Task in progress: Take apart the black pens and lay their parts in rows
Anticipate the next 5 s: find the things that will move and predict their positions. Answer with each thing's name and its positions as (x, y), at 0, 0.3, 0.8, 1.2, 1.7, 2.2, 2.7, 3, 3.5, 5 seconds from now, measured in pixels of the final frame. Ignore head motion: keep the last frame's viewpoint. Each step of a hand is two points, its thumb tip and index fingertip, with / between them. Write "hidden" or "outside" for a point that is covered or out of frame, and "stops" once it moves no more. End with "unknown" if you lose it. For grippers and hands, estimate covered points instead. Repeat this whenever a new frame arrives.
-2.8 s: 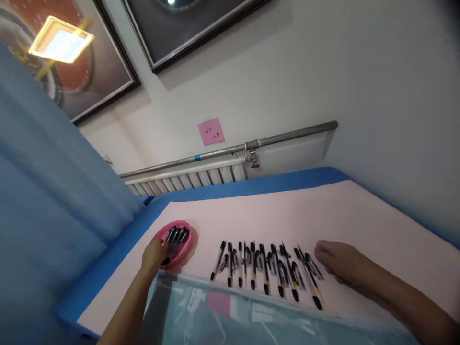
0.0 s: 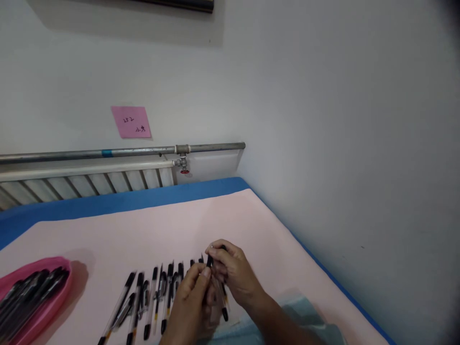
black pen with clear barrel: (206, 276) (206, 278) (205, 280) (204, 279) (203, 281) (203, 282) (201, 279) (203, 284) (209, 306) (234, 273)
thin black ink refill: hidden hidden hidden hidden hidden hidden hidden hidden (245, 231) (240, 273)
black and clear pen cap: (222, 249) (225, 249) (225, 249) (226, 248) (227, 251) (230, 248) (232, 246) (232, 247) (272, 219) (233, 238)
left hand: (211, 265)/(212, 278) (209, 265)/(211, 283) (210, 264)/(211, 281) (208, 264)/(212, 276) (207, 264)/(210, 278) (207, 263)/(210, 277) (204, 261)/(211, 273) (207, 265)/(212, 277) (221, 280)/(221, 296) (236, 291)/(234, 289)
right hand: (210, 250)/(211, 254) (208, 246)/(216, 252) (208, 246)/(210, 249) (208, 245)/(207, 248) (207, 246)/(212, 250) (209, 245)/(213, 250) (214, 243)/(218, 246) (213, 247)/(221, 247) (254, 215)/(261, 218) (234, 245)/(230, 239)

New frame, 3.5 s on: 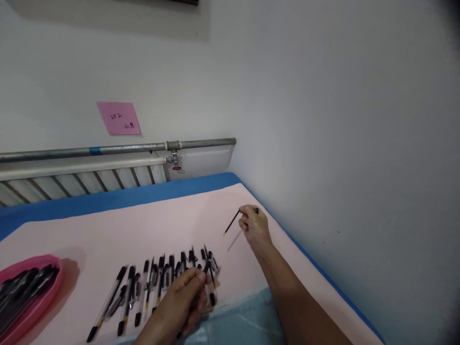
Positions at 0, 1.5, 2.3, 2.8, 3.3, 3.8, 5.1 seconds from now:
black pen with clear barrel: (195, 291) (224, 269) stops
thin black ink refill: (231, 222) (227, 261) (226, 257) (225, 258) (222, 261) stops
black and clear pen cap: (257, 210) (219, 229) (224, 235) (224, 239) (226, 248) (229, 258) (227, 257)
left hand: (206, 267)/(208, 282) (222, 277)/(221, 276) (243, 280)/(236, 275) (239, 279)/(233, 283) (236, 280)/(230, 284) (234, 281)/(230, 284) (80, 326)/(83, 319)
right hand: (241, 207)/(247, 210) (223, 236)/(220, 231) (228, 241)/(225, 237) (227, 247)/(226, 246) (234, 251)/(231, 245) (235, 256)/(230, 258) (233, 244)/(227, 249)

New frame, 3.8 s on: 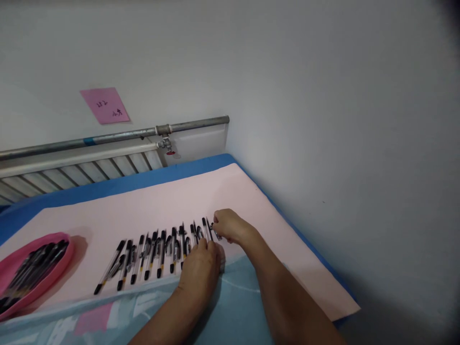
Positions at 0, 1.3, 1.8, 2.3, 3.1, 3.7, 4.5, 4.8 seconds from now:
black pen with clear barrel: hidden hidden hidden (23, 249) (187, 226) (193, 228) (181, 233) (179, 233)
black and clear pen cap: hidden hidden hidden (32, 231) (189, 217) (195, 219) (196, 212) (195, 210)
left hand: (215, 248)/(214, 252) (83, 281)/(88, 277) (28, 269)/(19, 272) (30, 243)/(37, 245) (189, 220)/(194, 221) (194, 227)/(199, 222) (185, 228)/(189, 233) (183, 224)/(187, 237)
right hand: (219, 228)/(215, 230) (218, 218)/(212, 223) (219, 210)/(216, 217) (215, 206)/(213, 209) (189, 203)/(185, 213) (195, 202)/(190, 210) (181, 211)/(189, 216) (180, 210)/(183, 212)

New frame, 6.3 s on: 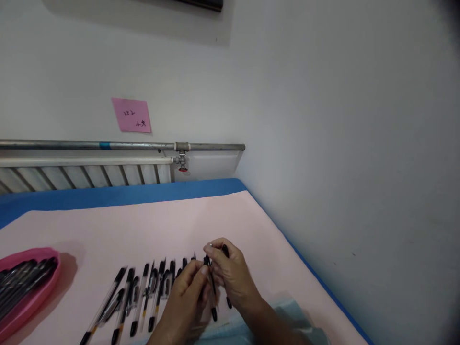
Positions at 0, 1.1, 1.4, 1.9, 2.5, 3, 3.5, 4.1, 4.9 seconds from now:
black pen with clear barrel: (204, 273) (204, 275) (205, 277) (200, 305) (240, 265) (241, 269) (236, 268) stops
thin black ink refill: hidden hidden hidden (251, 234) (253, 251) (251, 254) (238, 262) (238, 267) (238, 267)
black and clear pen cap: (225, 250) (237, 242) (233, 245) (276, 221) (264, 226) (260, 228) (238, 232) (245, 243) (241, 252)
left hand: (209, 263)/(207, 279) (210, 265)/(209, 279) (212, 266)/(210, 281) (220, 272)/(214, 287) (246, 250)/(239, 254) (232, 256)/(236, 255) (226, 254)/(230, 253) (204, 268)/(206, 263) (192, 277)/(197, 270)
right hand: (207, 246)/(212, 250) (221, 240)/(225, 242) (214, 246)/(219, 244) (259, 219)/(264, 220) (257, 233)/(259, 232) (255, 235)/(255, 235) (238, 242)/(235, 238) (247, 252)/(242, 247) (246, 257)/(243, 256)

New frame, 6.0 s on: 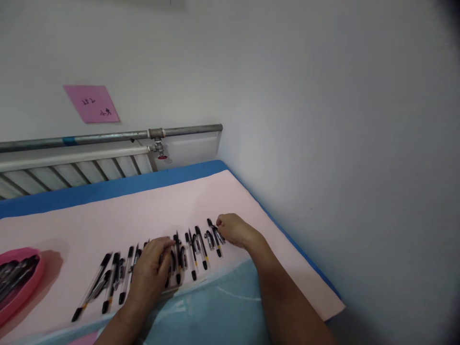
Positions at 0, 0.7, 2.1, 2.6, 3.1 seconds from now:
black pen with clear barrel: hidden hidden hidden (81, 233) (102, 235)
left hand: (169, 248)/(174, 243) (164, 249)/(170, 244) (23, 269)/(13, 272) (80, 229)/(88, 235) (104, 225)/(112, 229)
right hand: (222, 231)/(216, 230) (224, 222)/(218, 225) (218, 217)/(217, 222) (220, 215)/(220, 221) unknown

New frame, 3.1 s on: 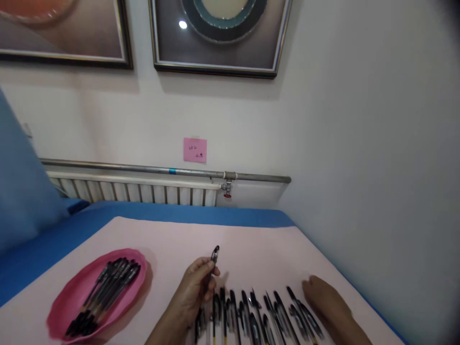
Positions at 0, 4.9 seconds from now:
left hand: (215, 261)/(214, 266) (139, 273)/(161, 266)

